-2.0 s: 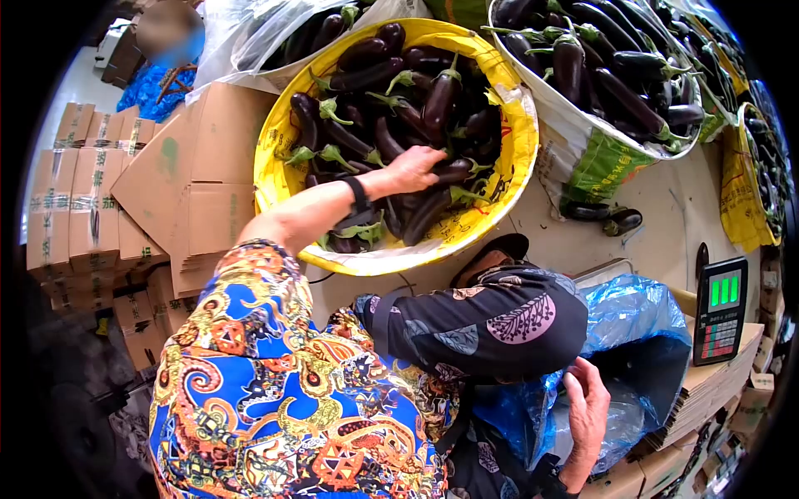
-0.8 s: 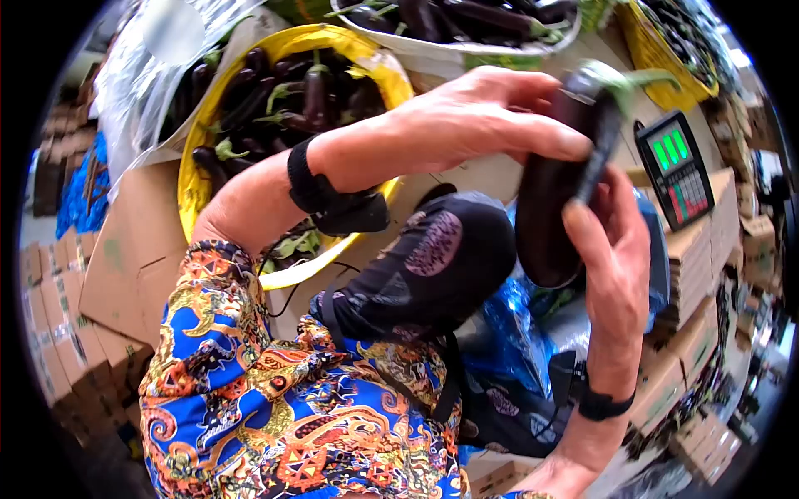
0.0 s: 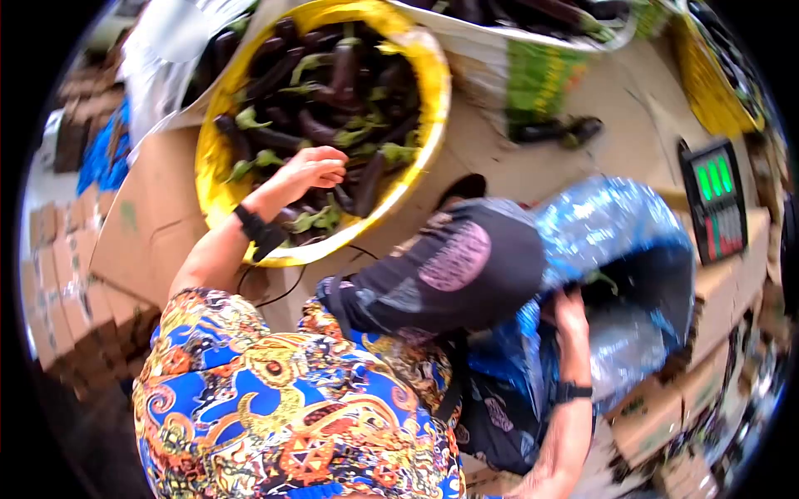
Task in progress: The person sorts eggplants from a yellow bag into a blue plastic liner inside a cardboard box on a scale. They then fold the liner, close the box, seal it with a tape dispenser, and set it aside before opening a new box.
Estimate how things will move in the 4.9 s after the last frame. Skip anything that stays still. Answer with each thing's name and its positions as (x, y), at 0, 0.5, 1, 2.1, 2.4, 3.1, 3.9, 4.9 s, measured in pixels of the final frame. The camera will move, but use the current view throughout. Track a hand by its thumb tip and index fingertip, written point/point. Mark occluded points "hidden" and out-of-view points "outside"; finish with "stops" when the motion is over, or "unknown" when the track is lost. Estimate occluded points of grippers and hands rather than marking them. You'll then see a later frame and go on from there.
large dark eggplant with curved stem: (564, 294) (578, 298) (583, 291) (575, 302) (578, 304) (570, 304) (581, 329) (568, 317)
long curved purple eggplant: hidden hidden hidden hidden (356, 130) (371, 93) (631, 265) (609, 385)
left hand: (338, 161)/(346, 161) (380, 186)/(366, 162) (371, 179)/(357, 155) (372, 198)/(359, 177) (381, 131)/(368, 101) (334, 115)/(353, 120) (609, 238)/(595, 223) (587, 300)/(600, 281)
right hand: (554, 281)/(556, 278) (555, 286)/(562, 276) (574, 296)/(574, 281) (540, 295)/(561, 278) (542, 300)/(552, 287) (538, 300)/(546, 302) (622, 331)/(657, 277) (622, 382)/(632, 360)

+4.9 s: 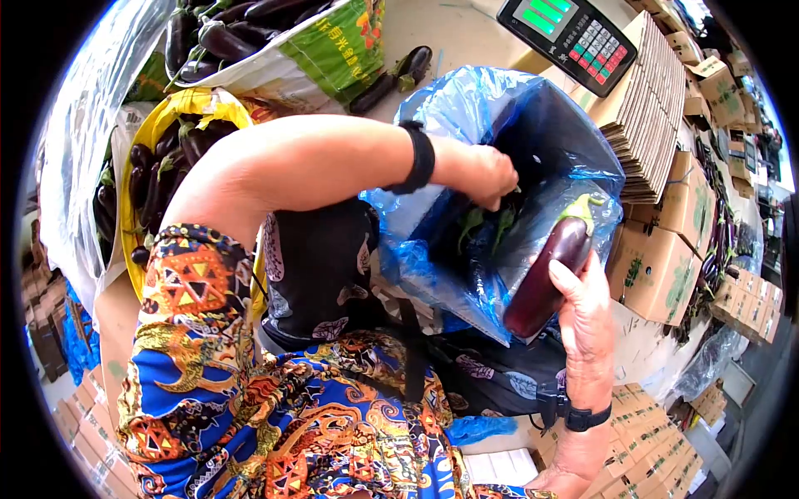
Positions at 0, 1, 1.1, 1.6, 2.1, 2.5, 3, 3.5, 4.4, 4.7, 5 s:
large dark eggplant with curved stem: (481, 237) (436, 179) (440, 176) (427, 200) (424, 207) (426, 215) (451, 217) (459, 225) (456, 221) (461, 217) (475, 215)
long curved purple eggplant: (548, 277) (534, 173) (511, 200) (503, 196) (513, 195) (508, 201) hidden hidden hidden hidden hidden
left hand: (490, 210)/(494, 184) (475, 103)/(495, 88) (471, 99)/(491, 82) (467, 125)/(492, 114) (465, 137)/(494, 124) (471, 145)/(496, 132) (501, 155)/(528, 146) (516, 184)/(528, 165) (461, 134)/(471, 125) (391, 120)/(399, 116) (343, 118)/(354, 116)
right hand: (556, 266)/(562, 236) (533, 201)/(539, 166) (521, 219)/(505, 193) (489, 217)/(519, 187) (512, 186)/(520, 154) (513, 180)/(525, 148) (487, 212)/(491, 188) (446, 216)/(465, 203) (450, 209)/(462, 204) (454, 206)/(461, 200) (465, 202)/(503, 197)

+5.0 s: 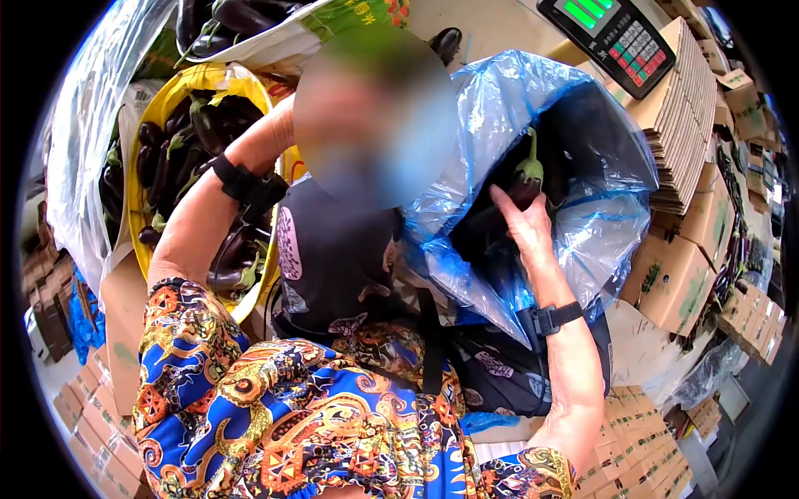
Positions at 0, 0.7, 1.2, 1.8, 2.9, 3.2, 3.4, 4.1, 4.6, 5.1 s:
large dark eggplant with curved stem: (502, 206) (490, 213) (520, 203) hidden (485, 214) stops
dark eggplant with long stem: hidden hidden hidden hidden (502, 222) (509, 220) (517, 217) (520, 214) (514, 216) (507, 233)
plump purple eggplant: hidden hidden hidden hidden hidden hidden hidden (216, 203) (204, 176) (258, 117)
left hand: (372, 97)/(383, 95) (295, 144)/(314, 129) (212, 217)/(218, 207) (269, 212)/(264, 204) (386, 94)/(394, 89) (272, 144)/(286, 138) (262, 242)/(272, 241) (234, 200)/(235, 180) (171, 167)/(198, 131) (212, 66)/(282, 35)
right hand: (494, 193)/(531, 190) (490, 184)/(504, 168) (519, 179)/(518, 162) (502, 192)/(504, 178) (494, 212)/(508, 200) (500, 219)/(517, 216) (505, 225)/(514, 219) (500, 222)/(517, 226) (500, 234)/(525, 232) (511, 197)/(510, 201)

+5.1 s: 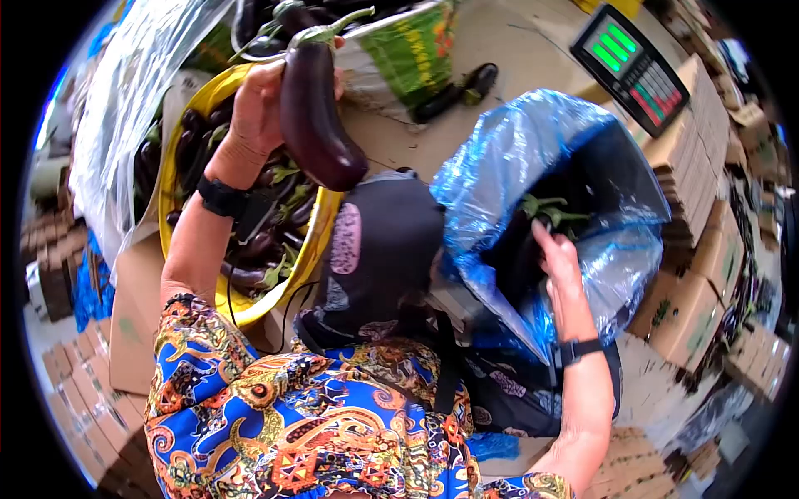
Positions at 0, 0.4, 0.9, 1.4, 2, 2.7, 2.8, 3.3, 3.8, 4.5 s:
large dark eggplant with curved stem: (509, 243) (506, 242) (637, 241) (671, 278) (635, 272) (505, 233) (501, 235) (497, 234) (497, 242) (495, 251)
dark eggplant with long stem: (528, 259) (530, 254) (638, 299) (639, 332) (609, 319) (517, 254) (510, 252) (503, 254) (507, 259) (508, 264)
plump purple eggplant: (315, 115) (457, 121) (606, 223) (514, 253) (511, 267) hidden hidden hidden hidden hidden
left hand: (279, 59)/(341, 45) (462, 80)/(486, 61) (624, 199)/(633, 162) (530, 271)/(537, 238) (576, 208)/(579, 186) (535, 226)/(548, 190) (534, 226)/(544, 191) (508, 200)/(522, 190) (500, 223)/(521, 214) (502, 225)/(509, 223)
right hand: (534, 224)/(532, 229) (544, 206)/(541, 202) (709, 288)/(703, 267) (715, 347)/(715, 328) (695, 314)/(691, 293) (589, 184)/(555, 187) (586, 189)/(550, 185) (532, 210)/(537, 204) (536, 224)/(550, 217) (513, 253)/(525, 233)

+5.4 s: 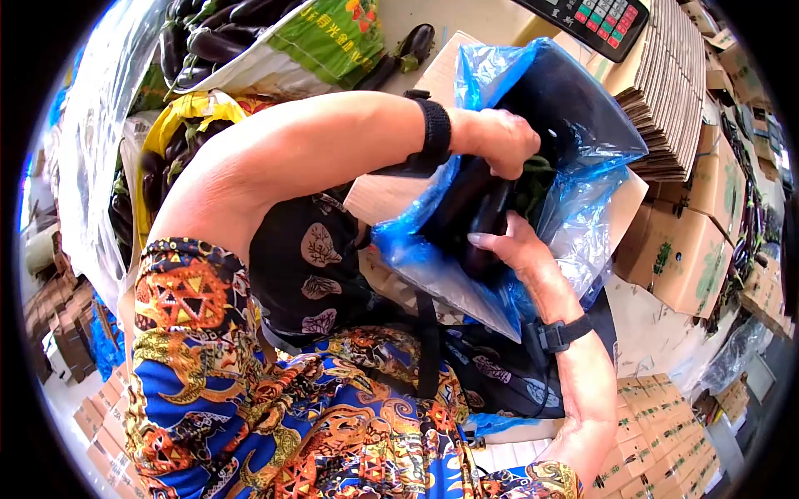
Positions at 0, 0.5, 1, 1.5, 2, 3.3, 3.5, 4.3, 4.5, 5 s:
slender purple eggplant: hidden hidden hidden hidden hidden (202, 176) (246, 137) (512, 240) stops
left hand: (502, 167)/(510, 157) (481, 171)/(486, 163) (470, 103)/(502, 76) (172, 222)/(182, 212) (213, 265)/(209, 251) (163, 150)/(185, 125) (195, 80)/(223, 76) (541, 210)/(518, 182) (541, 204)/(515, 179) (546, 213)/(520, 176)
right hand: (470, 238)/(482, 219) (469, 237)/(487, 220) (476, 239)/(503, 219) (608, 211)/(610, 211) (592, 218)/(596, 214) (568, 245)/(569, 229) (570, 242)/(575, 226) (562, 252)/(568, 231) stops

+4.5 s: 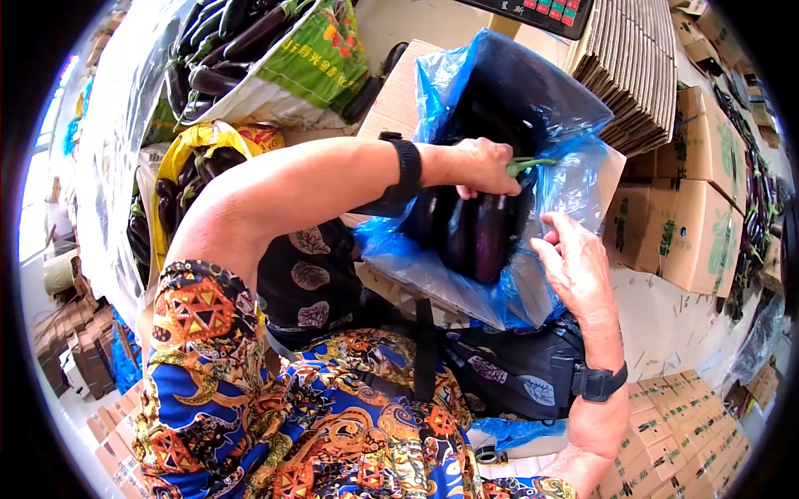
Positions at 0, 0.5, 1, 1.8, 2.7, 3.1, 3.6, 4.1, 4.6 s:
slender purple eggplant: (492, 233) (491, 230) (494, 241) (488, 241) (447, 221) stops
thick glossy purple eggplant: (214, 180) (214, 180) (214, 180) (214, 180) (214, 180) (214, 180) (212, 176) (182, 218) (193, 244)
left hand: (520, 194)/(493, 174) (527, 203)/(499, 171) (522, 205)/(509, 185) (512, 217)/(522, 189) (226, 84)/(254, 64) (233, 227)/(232, 223) (227, 182)/(214, 185) (205, 227)/(173, 212) (215, 248)/(195, 223)
right hand: (540, 241)/(548, 220) (540, 241)/(548, 217) (522, 250)/(530, 224) (506, 247)/(511, 224) (500, 241)/(502, 187) (470, 238)/(474, 201) (419, 264)/(419, 230) (429, 260)/(429, 231) (446, 259)/(449, 238)

